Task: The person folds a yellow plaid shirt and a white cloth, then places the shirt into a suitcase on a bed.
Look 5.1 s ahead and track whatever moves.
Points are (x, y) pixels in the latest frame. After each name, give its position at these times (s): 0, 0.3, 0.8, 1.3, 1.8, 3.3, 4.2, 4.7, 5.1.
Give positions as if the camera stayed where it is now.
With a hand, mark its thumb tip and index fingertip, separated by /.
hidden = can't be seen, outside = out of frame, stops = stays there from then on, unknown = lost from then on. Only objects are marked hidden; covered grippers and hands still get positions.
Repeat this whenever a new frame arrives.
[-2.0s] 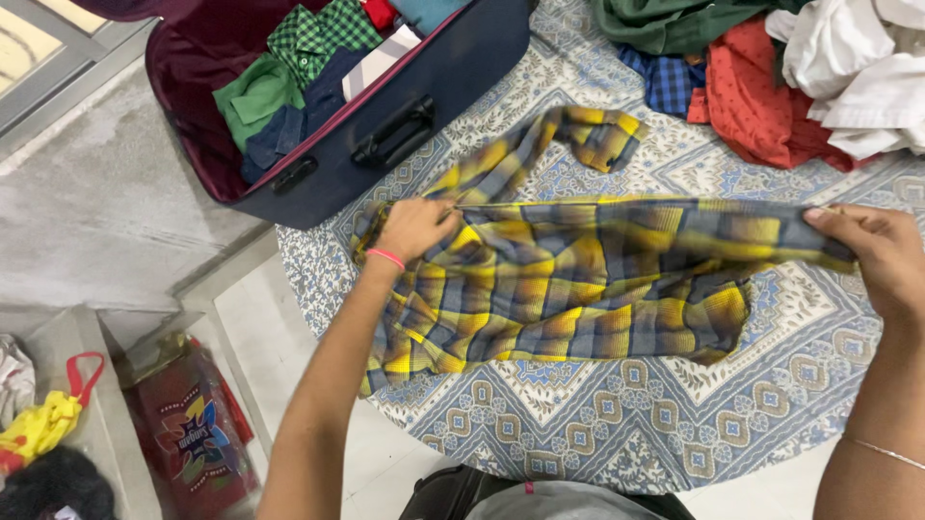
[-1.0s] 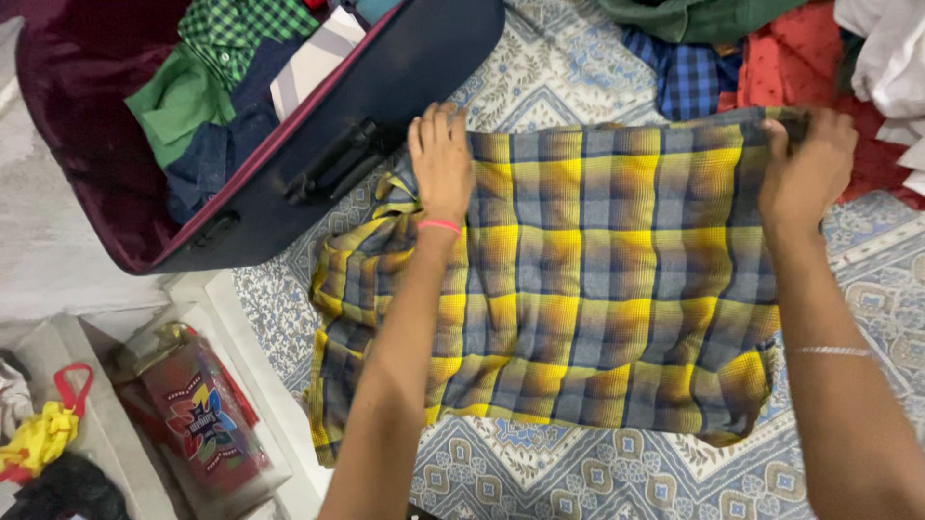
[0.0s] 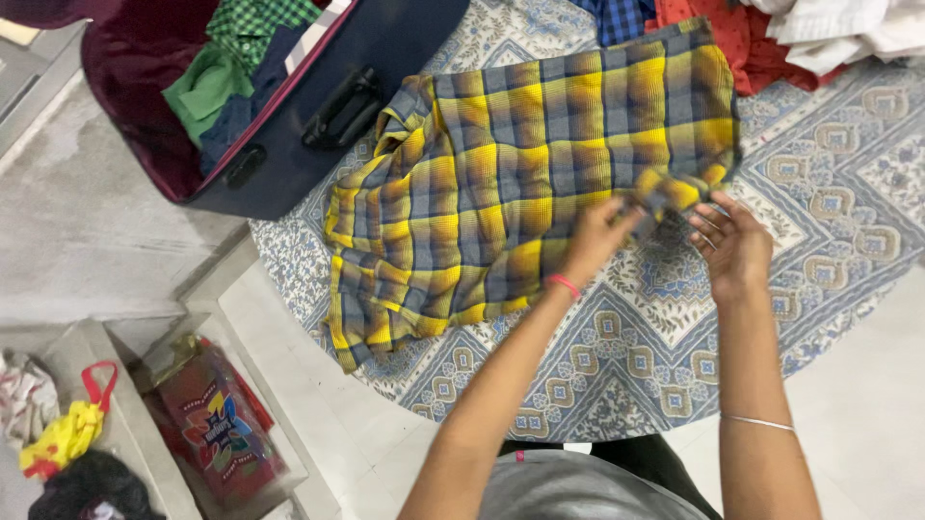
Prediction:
yellow and grey plaid shirt: (528, 185) (511, 182) (527, 174) (549, 182) (505, 205) (442, 225) (518, 230) (516, 219) (512, 225)
left hand: (640, 217)/(634, 211) (566, 148)/(574, 140) (594, 201)/(605, 198) (712, 304)/(719, 278) (404, 279)/(387, 265) (342, 259)/(326, 245) (464, 133)/(461, 115) (429, 112)/(432, 66) (456, 168)/(457, 147)
right hand: (728, 209)/(716, 202) (678, 196)/(660, 190) (703, 151)/(693, 153) (772, 167)/(753, 157) (539, 223)/(540, 205) (374, 196)/(356, 176) (571, 124)/(573, 84) (587, 116)/(586, 81) (582, 90)/(581, 77)

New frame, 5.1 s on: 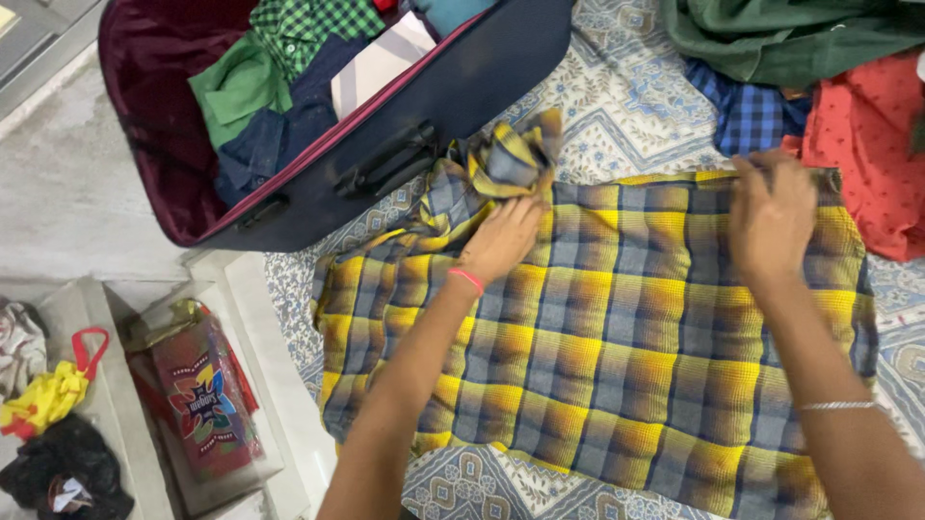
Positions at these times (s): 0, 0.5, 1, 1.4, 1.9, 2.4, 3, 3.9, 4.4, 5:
yellow and grey plaid shirt: (593, 325) (596, 320) (607, 347) (591, 352) (589, 350) (595, 344) (595, 349) (593, 348) (587, 352) (577, 358)
left hand: (536, 231)/(542, 205) (537, 207)/(525, 171) (515, 222)/(518, 198) (494, 317)/(517, 288) (566, 281)/(562, 251) (540, 260)/(509, 222) (608, 287)/(593, 240) (611, 290)/(599, 241) (531, 308)/(538, 281) (364, 280)/(404, 269)
right hand: (732, 186)/(735, 169) (731, 222)/(758, 172) (813, 239)/(809, 233) (803, 352)/(804, 340) (844, 282)/(848, 271) (889, 264)/(894, 246) (598, 292)/(637, 241) (779, 297)/(838, 257) (636, 253)/(675, 195) (490, 395)/(465, 369)

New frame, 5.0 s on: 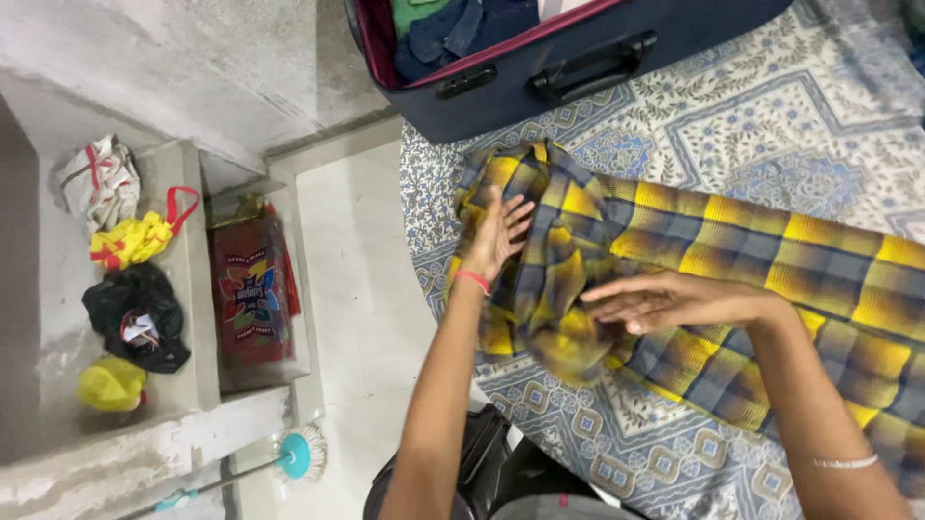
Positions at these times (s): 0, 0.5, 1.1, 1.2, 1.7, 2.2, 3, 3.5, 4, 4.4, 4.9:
yellow and grey plaid shirt: (715, 296) (681, 307) (689, 301) (688, 303) (672, 293) (679, 310) (693, 304) (695, 304) (691, 308) (683, 301) (678, 302)
left hand: (498, 188)/(522, 195) (526, 233)/(533, 234) (515, 173)/(511, 166) (514, 176)/(508, 163) (509, 175)/(502, 150) (557, 194)/(547, 157) (551, 231)/(559, 224) (535, 239)/(544, 222) (552, 259)/(556, 220) (546, 205)/(549, 198) (561, 189)/(559, 187)
right hand: (632, 307)/(601, 284) (535, 250)/(559, 210) (583, 218)/(618, 182) (580, 236)/(624, 189) (602, 239)/(623, 207) (631, 261)/(672, 226) (568, 301)/(575, 276) (900, 320)/outside (695, 302)/(708, 289) (748, 258)/(744, 258) (597, 268)/(609, 252)

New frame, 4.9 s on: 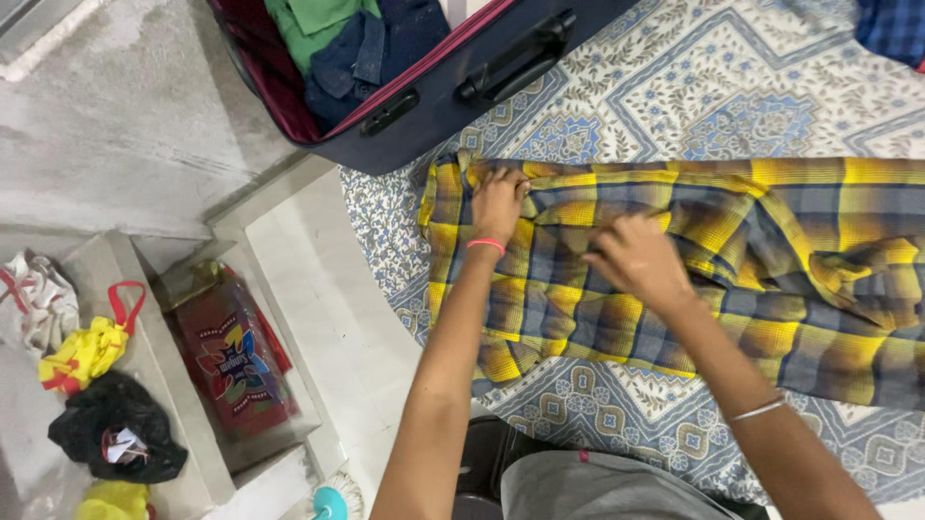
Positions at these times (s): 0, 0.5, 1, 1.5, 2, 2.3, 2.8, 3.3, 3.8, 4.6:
yellow and grey plaid shirt: (679, 272) (671, 277) (683, 273) (686, 270) (696, 258) (727, 260) (713, 258) (732, 258) (723, 270) (712, 280)
left hand: (529, 184)/(525, 182) (520, 194)/(518, 179) (530, 200)/(521, 203) (520, 209)/(480, 200) (626, 268)/(629, 222) (641, 268)/(651, 220) (664, 235)/(645, 209) (659, 161)/(662, 152) (550, 213)/(508, 219) (627, 249)/(584, 237)
right hand: (588, 259)/(596, 240) (620, 287)/(620, 271) (596, 268)/(570, 241) (640, 279)/(642, 260) (805, 275)/(879, 283) (904, 231)/outside outside (836, 226)/(885, 178) (701, 274)/(702, 266) (639, 217)/(637, 211)

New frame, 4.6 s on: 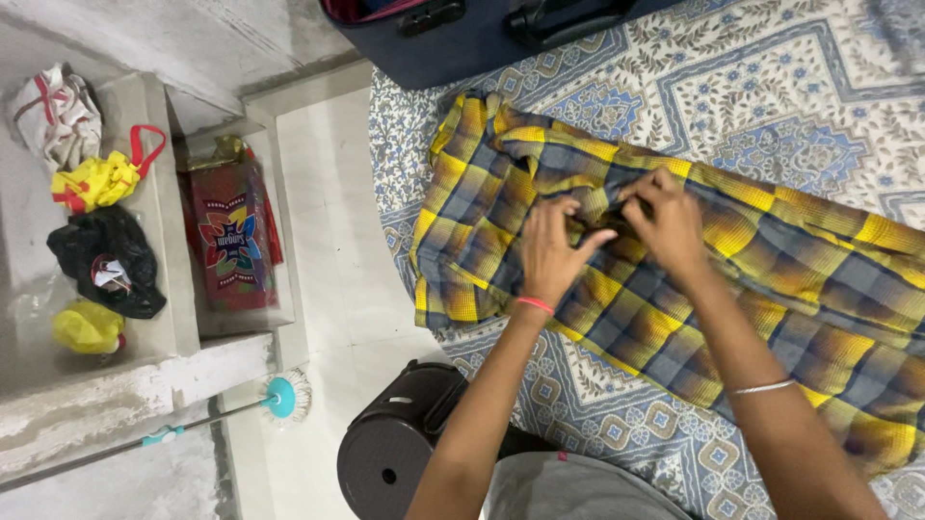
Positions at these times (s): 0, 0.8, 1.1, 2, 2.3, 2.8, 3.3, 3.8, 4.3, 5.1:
yellow and grey plaid shirt: (672, 277) (674, 269) (673, 266) (666, 272) (668, 277) (670, 268) (650, 257) (638, 250) (660, 259) (679, 265)
left hand: (604, 225)/(570, 204) (563, 220)/(563, 206) (535, 193)/(533, 190) (527, 165)/(508, 176) (541, 182)/(523, 186) (510, 117)/(514, 105) (501, 106)/(502, 99) (570, 173)/(563, 144) (615, 205)/(616, 178) (665, 234)/(664, 184)
right hand: (628, 201)/(628, 195) (573, 222)/(573, 222) (566, 223)/(577, 220) (596, 253)/(586, 273) (600, 268)/(591, 281) (658, 155)/(644, 158) (640, 140)/(647, 141) (555, 226)/(574, 183) (688, 216)/(701, 194) (829, 269)/(885, 239)

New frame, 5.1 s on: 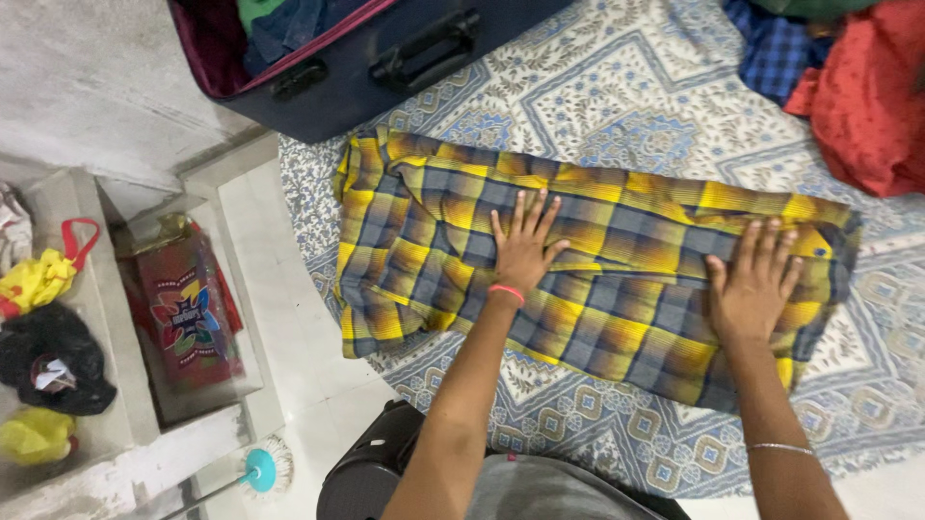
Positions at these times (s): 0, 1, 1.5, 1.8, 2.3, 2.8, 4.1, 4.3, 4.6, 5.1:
yellow and grey plaid shirt: (585, 267) (582, 270) (602, 212) (603, 209) (601, 197) (592, 195) (613, 208) (623, 204) (603, 211) (597, 204)
left hand: (570, 240)/(560, 196) (521, 164)/(504, 156) (528, 120)/(516, 97) (636, 320)/(638, 266) (728, 268)/(739, 241) (757, 265)/(766, 234) (538, 301)/(535, 261) (488, 286)/(517, 259) (474, 291)/(493, 265) (465, 284)/(476, 266)
right hand: (707, 249)/(751, 214) (741, 180)/(752, 209) (745, 118)/(769, 91) (665, 248)/(703, 219) (751, 322)/(732, 321) (839, 207)/(809, 195) (727, 283)/(775, 246) (669, 340)/(684, 295) (723, 330)/(718, 305) (731, 337)/(728, 318)

